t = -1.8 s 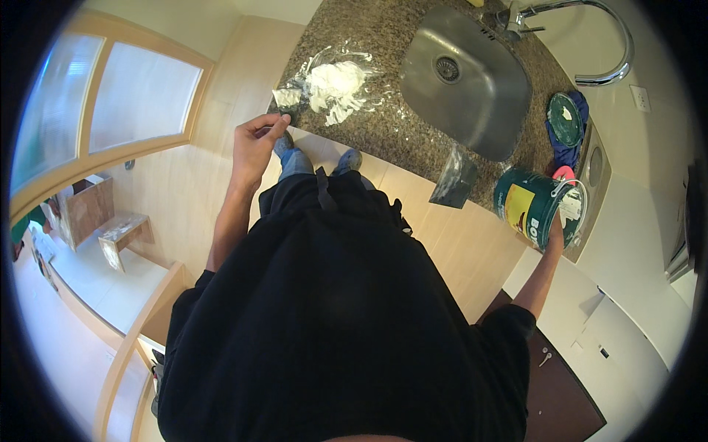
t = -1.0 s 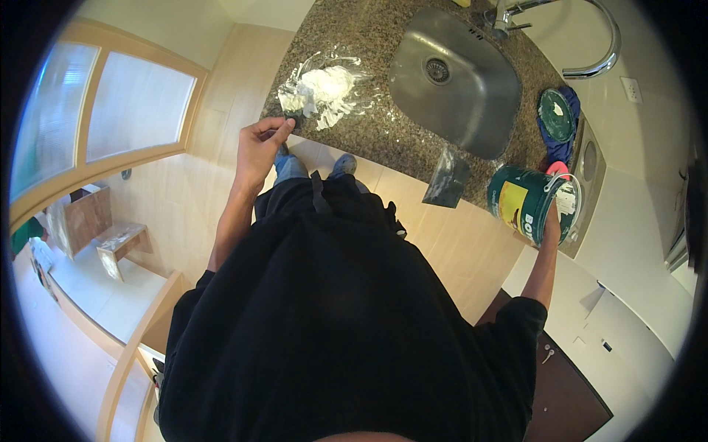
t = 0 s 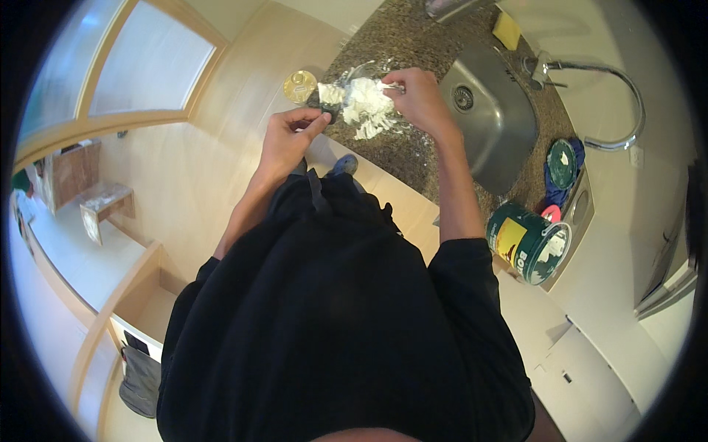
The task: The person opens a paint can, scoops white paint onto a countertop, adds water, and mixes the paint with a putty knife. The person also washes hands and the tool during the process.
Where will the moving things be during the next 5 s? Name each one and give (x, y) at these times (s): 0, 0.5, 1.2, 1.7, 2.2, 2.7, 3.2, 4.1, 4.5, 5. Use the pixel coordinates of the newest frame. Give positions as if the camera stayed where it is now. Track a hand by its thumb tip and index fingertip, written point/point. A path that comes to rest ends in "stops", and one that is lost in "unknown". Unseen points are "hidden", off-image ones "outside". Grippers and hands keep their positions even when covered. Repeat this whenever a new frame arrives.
small metal putty knife: (327, 98) (332, 98) (333, 101) (335, 104) (350, 102) (411, 105) (402, 93) (389, 128) (380, 132) (375, 120)
left hand: (328, 118)/(326, 121) (331, 118)/(330, 121) (331, 122)/(331, 124) (333, 124)/(331, 125) (348, 117)/(349, 121) (369, 141)/(365, 143) (243, 156)/(241, 153) (233, 131)/(234, 126) (226, 129)/(227, 124) (225, 132)/(225, 127)
right hand: (385, 92)/(387, 79) (402, 93)/(402, 81) (398, 97)/(391, 81) (392, 96)/(393, 87) (388, 101)/(393, 96) (418, 118)/(416, 116) (406, 96)/(409, 91) (393, 145)/(397, 136) (386, 143)/(382, 146) (369, 149)/(371, 126)

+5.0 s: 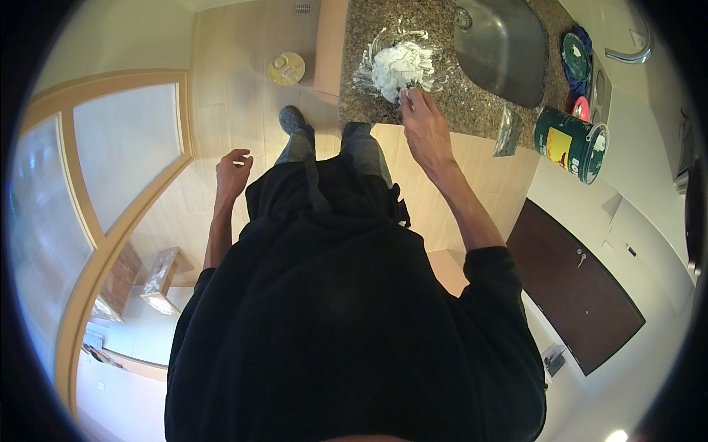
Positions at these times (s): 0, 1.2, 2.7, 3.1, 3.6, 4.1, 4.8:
small metal putty knife: (407, 84) (396, 79) (425, 79) (416, 52) (418, 78) (431, 58) (417, 68)
left hand: (250, 158)/(247, 152) (241, 142)/(238, 136) (362, 223)/(354, 222) (365, 223)/(358, 223) (360, 223)/(353, 223) (361, 223)/(354, 222) (355, 223)/(347, 223)
right hand: (414, 115)/(406, 91) (400, 102)/(398, 82) (441, 76)/(429, 74) (423, 49)/(418, 41) (446, 87)/(429, 80) (443, 55)/(438, 49) (436, 63)/(418, 61)

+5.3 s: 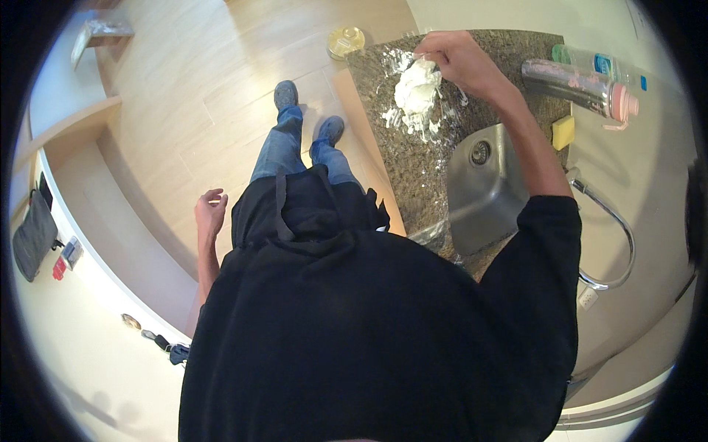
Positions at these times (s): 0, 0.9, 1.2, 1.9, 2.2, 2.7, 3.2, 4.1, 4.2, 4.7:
small metal putty knife: (424, 60) (451, 139) (442, 107) (394, 143) (426, 117) (387, 112) (411, 123) (402, 126) (407, 122) (402, 112)
left hand: (225, 195)/(221, 189) (232, 171)/(228, 165) (220, 134)/(218, 128) (224, 40)/(227, 34) (227, 30)/(230, 25) outside outside outside outside outside
right hand: (434, 58)/(422, 50) (459, 146)/(463, 137) (441, 120)/(448, 112) (401, 153)/(404, 154) (409, 128)/(423, 123) (370, 123)/(384, 115) (405, 124)/(412, 130) (407, 136)/(410, 139) (413, 128)/(414, 131) (390, 129)/(403, 105)

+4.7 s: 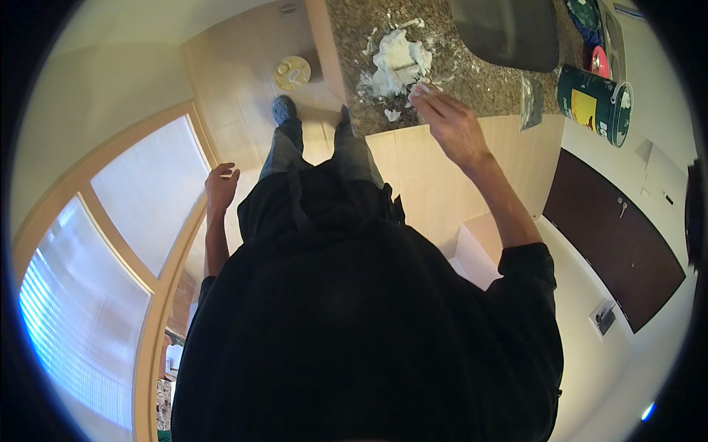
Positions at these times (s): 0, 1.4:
small metal putty knife: (416, 92) (408, 61)
left hand: (237, 170)/(231, 164) (264, 194)/(257, 189)
right hand: (430, 108)/(410, 90) (430, 81)/(418, 71)

